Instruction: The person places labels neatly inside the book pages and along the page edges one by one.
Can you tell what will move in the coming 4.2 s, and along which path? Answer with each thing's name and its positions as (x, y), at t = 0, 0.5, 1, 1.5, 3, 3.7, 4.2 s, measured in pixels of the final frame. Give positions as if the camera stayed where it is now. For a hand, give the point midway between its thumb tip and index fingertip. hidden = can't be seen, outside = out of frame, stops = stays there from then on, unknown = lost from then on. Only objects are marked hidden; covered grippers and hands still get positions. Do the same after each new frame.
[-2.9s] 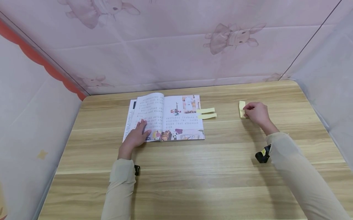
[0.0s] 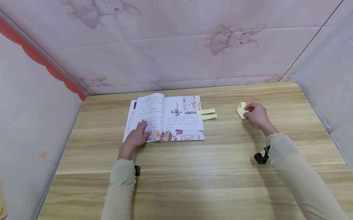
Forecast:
yellow paper label strip: (242, 109) (242, 109) (242, 108) (243, 107) (245, 104) (243, 103) (236, 104)
right hand: (242, 112) (243, 112) (245, 110) (247, 108) (249, 105) (246, 103) (237, 104)

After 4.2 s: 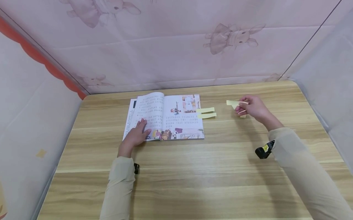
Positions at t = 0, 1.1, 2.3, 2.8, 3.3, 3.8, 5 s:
yellow paper label strip: (236, 103) (213, 118) (205, 125) (202, 124) (201, 124) (203, 122) (200, 125)
right hand: (236, 104) (212, 119) (206, 124) (202, 125) (201, 124) (203, 124) (201, 126)

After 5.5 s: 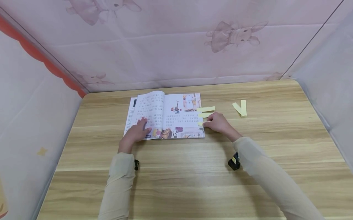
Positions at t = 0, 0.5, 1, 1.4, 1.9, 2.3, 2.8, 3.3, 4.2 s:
right hand: (204, 125) (214, 113) (201, 119) (200, 123) (200, 124) (200, 128) (202, 124) (203, 125) (204, 126)

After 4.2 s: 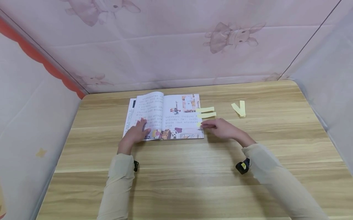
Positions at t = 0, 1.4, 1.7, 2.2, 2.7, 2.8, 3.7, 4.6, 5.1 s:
right hand: (204, 126) (234, 104) (238, 105) (240, 108) (240, 110) (239, 110) (239, 113) (238, 109) (231, 111)

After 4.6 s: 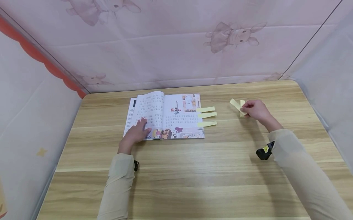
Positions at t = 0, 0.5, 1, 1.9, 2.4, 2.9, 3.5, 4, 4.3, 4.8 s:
yellow paper label strip: (237, 106) (232, 109) (228, 114) (221, 117) (216, 121) (210, 126) (206, 131) stops
right hand: (239, 109) (232, 110) (227, 113) (219, 116) (214, 120) (209, 126) (205, 129) stops

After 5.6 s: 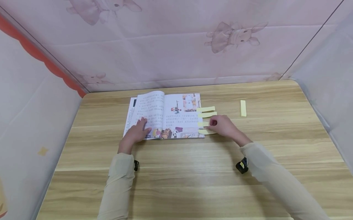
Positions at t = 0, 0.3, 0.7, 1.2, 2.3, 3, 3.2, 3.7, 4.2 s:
right hand: (206, 128) (210, 124) (207, 124) (202, 128) (200, 134) (201, 131) stops

